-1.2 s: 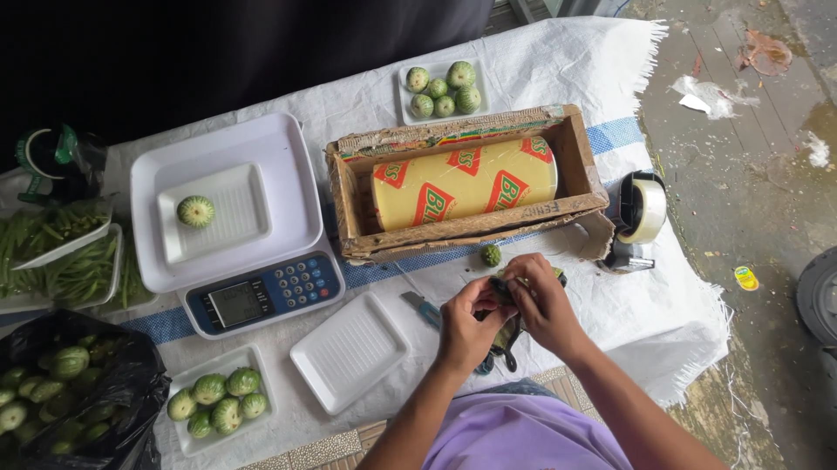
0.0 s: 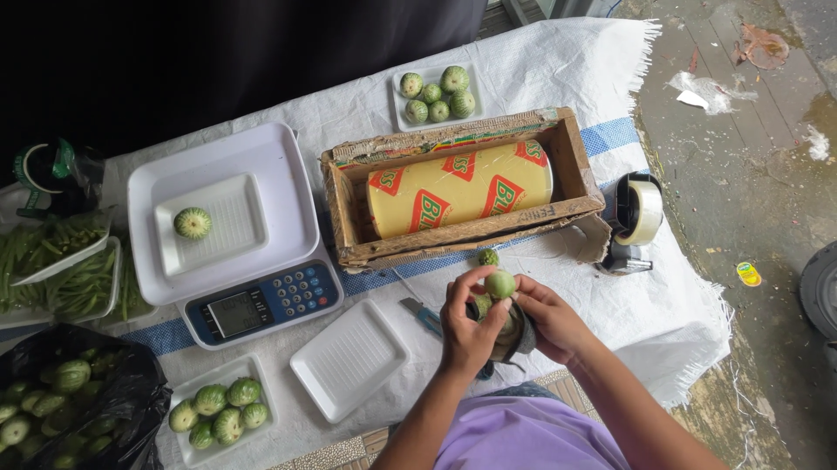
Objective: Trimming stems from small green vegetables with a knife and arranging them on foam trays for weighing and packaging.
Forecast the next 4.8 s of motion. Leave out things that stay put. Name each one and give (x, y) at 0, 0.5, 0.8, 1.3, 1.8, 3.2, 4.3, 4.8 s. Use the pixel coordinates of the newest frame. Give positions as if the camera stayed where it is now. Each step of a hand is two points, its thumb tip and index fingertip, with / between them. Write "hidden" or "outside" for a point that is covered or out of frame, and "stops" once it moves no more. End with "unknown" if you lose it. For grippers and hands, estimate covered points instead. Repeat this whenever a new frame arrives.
small round green eggplant: (500, 283) (481, 292) (496, 316) (464, 320) (458, 318) (462, 347) (453, 337) (417, 330)
green and grey cloth: (507, 326) (522, 289) stops
blue-handled knife: (429, 320) (429, 320) (408, 318) (442, 334) (522, 372) (484, 462) (422, 423) (309, 351)
left hand: (506, 302)/(488, 271) (498, 316)/(471, 279) (494, 342)/(477, 313) (464, 343)/(448, 313) (470, 340)/(448, 303) (484, 370)/(455, 357) (439, 342)/(462, 305) (411, 333)/(426, 299)
right hand: (510, 293)/(503, 296) (546, 279)/(539, 266) (463, 316)/(456, 304) (465, 335)/(461, 328) (539, 358)/(533, 292) (501, 391)/(487, 325) (497, 391)/(469, 321) (464, 352)/(443, 308)

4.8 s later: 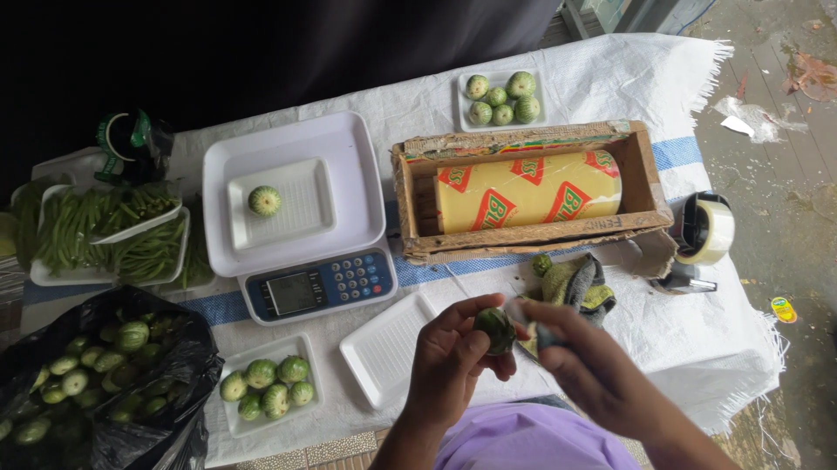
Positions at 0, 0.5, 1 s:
small round green eggplant: (493, 330) (305, 233) (295, 204)
blue-handled knife: (539, 333) (481, 330) (484, 329)
left hand: (490, 333)/(502, 301) (317, 243)/(280, 222) (308, 211)/(289, 195)
right hand: (550, 356)/(522, 311) (478, 338)/(469, 312) (479, 344)/(479, 308)

